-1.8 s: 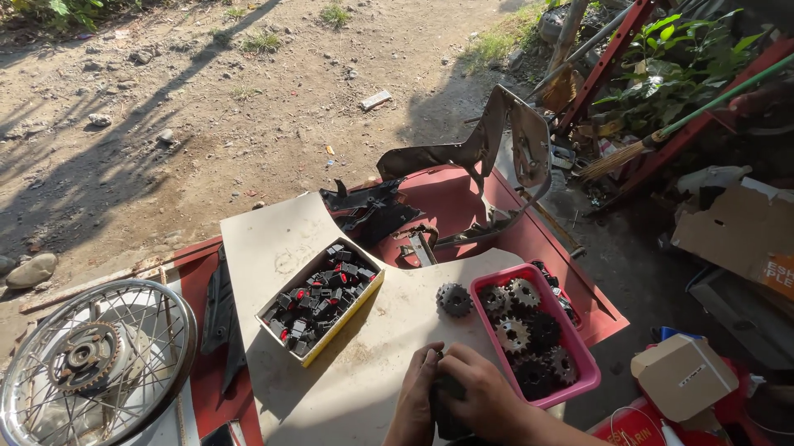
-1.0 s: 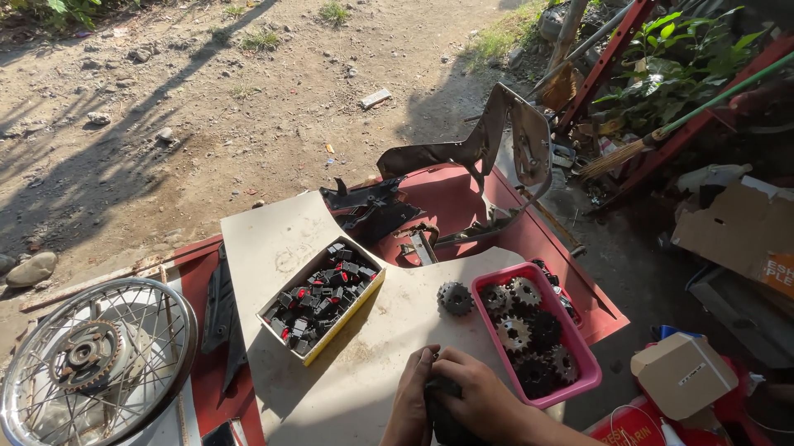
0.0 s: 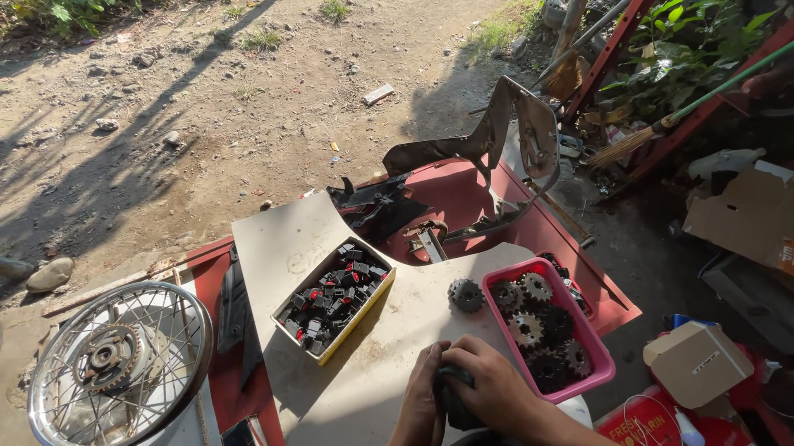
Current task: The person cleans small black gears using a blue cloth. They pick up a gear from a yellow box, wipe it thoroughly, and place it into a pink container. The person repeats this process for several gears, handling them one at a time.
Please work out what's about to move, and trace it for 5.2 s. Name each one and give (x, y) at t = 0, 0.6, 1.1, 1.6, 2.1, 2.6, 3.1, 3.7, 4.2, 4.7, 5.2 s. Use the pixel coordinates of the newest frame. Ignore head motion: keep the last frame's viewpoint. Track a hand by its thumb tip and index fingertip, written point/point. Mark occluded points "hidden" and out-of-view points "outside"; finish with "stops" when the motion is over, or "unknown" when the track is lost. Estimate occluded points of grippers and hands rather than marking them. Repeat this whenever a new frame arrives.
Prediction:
blue cloth: (455, 396) (452, 408) (453, 407) (450, 403) (452, 393) (450, 396) (458, 398) (453, 404) (456, 396) (461, 381) (454, 399)
right hand: (450, 380)/(439, 360) (443, 395)/(434, 383) (444, 393)/(436, 381) (443, 390)/(433, 381) (441, 373)/(433, 360) (437, 375)/(432, 362) (441, 379)/(437, 369) (443, 391)/(430, 373) (440, 378)/(435, 367) (444, 357)/(443, 350) (440, 389)/(436, 380)

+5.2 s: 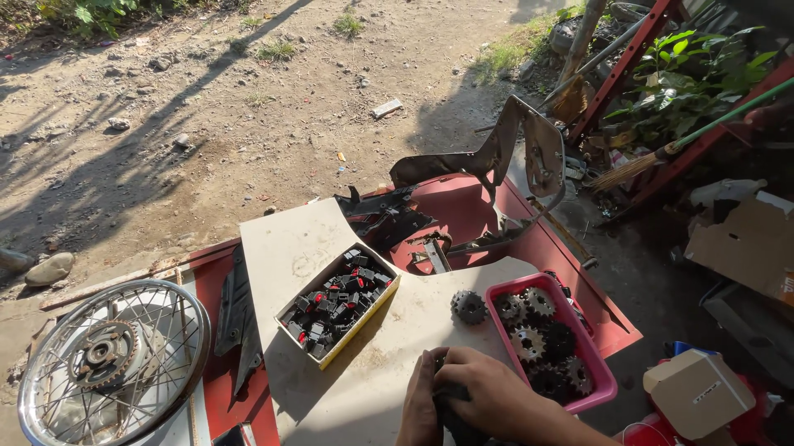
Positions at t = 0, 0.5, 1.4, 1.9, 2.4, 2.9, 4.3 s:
blue cloth: (457, 411) (451, 389) (450, 390) (441, 412) (454, 395) (461, 375) (527, 397)
small black gear: (438, 369) (434, 373) (431, 375) (427, 363) (422, 354) (426, 359) (517, 383)
left hand: (422, 357)/(452, 352) (419, 352)/(454, 350) (417, 351)/(443, 355) (406, 347)/(439, 343) (397, 339)/(420, 326) (397, 340)/(423, 329) (522, 364)/(529, 367)
right hand: (442, 400)/(438, 391) (443, 371)/(437, 362) (441, 366)/(436, 355) (432, 399)/(424, 386) (443, 369)/(438, 356) (454, 354)/(448, 334) (523, 411)/(525, 356)

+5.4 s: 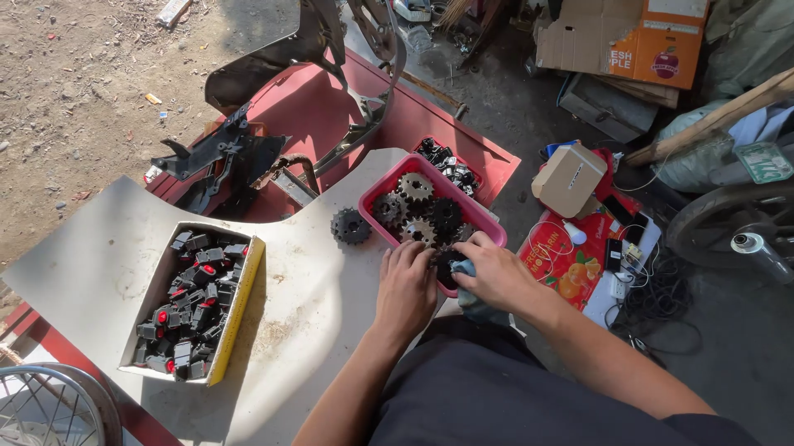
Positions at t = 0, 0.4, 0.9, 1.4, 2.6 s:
blue cloth: (471, 291) (466, 293) (383, 298) (309, 352) (303, 365)
small black gear: (351, 225) (350, 232) (351, 285) (303, 301) (308, 322)
left hand: (433, 270)/(432, 250) (374, 239)/(356, 212) (330, 271)/(350, 254) (252, 320)/(283, 277) (254, 353)/(296, 298)
right hand: (458, 277)/(457, 246) (455, 275)/(457, 248) (388, 295)/(375, 263) (315, 355)/(285, 345) (313, 377)/(287, 372)

